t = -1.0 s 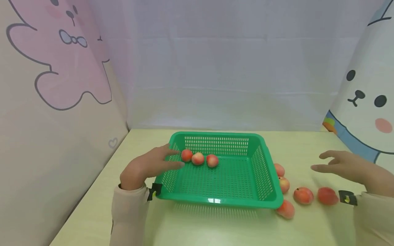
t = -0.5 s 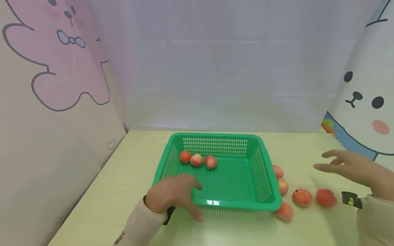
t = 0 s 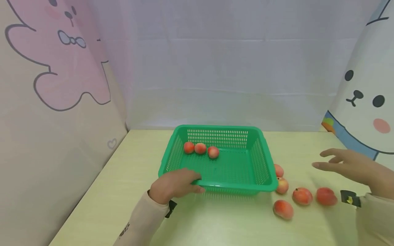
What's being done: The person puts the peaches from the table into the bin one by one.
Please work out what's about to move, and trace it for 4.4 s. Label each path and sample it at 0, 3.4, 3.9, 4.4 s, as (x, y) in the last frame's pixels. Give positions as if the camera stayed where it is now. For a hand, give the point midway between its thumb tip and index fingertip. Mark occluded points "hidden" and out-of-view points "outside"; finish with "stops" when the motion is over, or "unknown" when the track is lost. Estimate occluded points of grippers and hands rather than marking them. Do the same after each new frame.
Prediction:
left hand: (197, 192) (203, 187) stops

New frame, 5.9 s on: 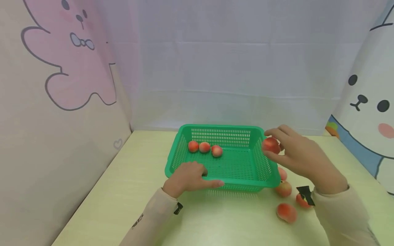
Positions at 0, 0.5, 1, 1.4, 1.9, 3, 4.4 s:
dark red peach: (271, 146) (245, 133) (228, 135) (227, 144) (228, 151) (232, 151) (232, 151)
right hand: (264, 147) (241, 133) (224, 137) (226, 146) (225, 151) (229, 144) (299, 172)

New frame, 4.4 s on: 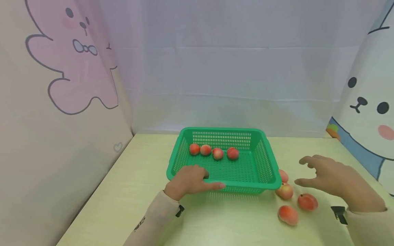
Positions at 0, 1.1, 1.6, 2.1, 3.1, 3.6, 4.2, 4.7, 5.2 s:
red-orange peach: (307, 202) (303, 202) (306, 194) (309, 186) (250, 140) (214, 137) (201, 144) (198, 153) (197, 159)
right hand: (299, 174) (302, 200) unknown

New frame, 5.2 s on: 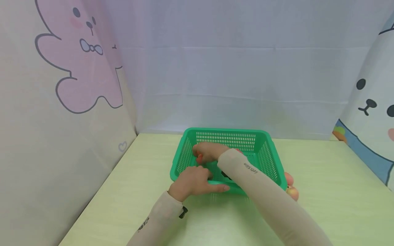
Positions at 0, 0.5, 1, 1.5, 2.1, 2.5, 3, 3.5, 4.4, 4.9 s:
pink peach: (288, 179) (288, 179) (288, 179) (288, 179) (288, 179) (288, 179) (288, 179) (288, 179) (293, 174) (299, 156)
right hand: (198, 159) (197, 163) (197, 161) (211, 147) (294, 152) (303, 150) (288, 166) (288, 180) (289, 176) (291, 157)

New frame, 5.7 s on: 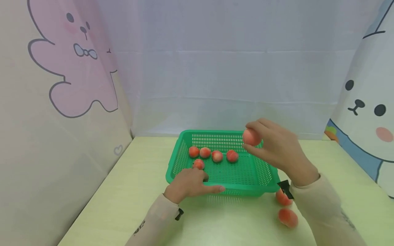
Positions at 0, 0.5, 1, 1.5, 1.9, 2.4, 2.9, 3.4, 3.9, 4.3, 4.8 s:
pink peach: (252, 137) (221, 135) (209, 146) (212, 158) (213, 163) (214, 165) (213, 165) (214, 172) stops
right hand: (245, 139) (216, 138) (205, 148) (212, 160) (211, 164) (212, 165) (213, 164) (211, 155) (244, 151) (285, 160) (290, 176)

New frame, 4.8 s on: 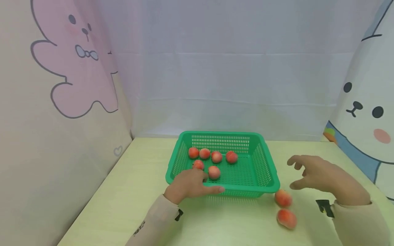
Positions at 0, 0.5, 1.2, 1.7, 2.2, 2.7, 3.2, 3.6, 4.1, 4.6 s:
yellow-orange peach: (283, 199) (282, 198) (281, 195) (285, 177) (286, 160) (283, 160) (277, 153) (262, 144) (239, 139) (225, 146)
right hand: (289, 176) (282, 192) (278, 194) (285, 180) (283, 163) (278, 162) (273, 153) (257, 143) (237, 140) (224, 149)

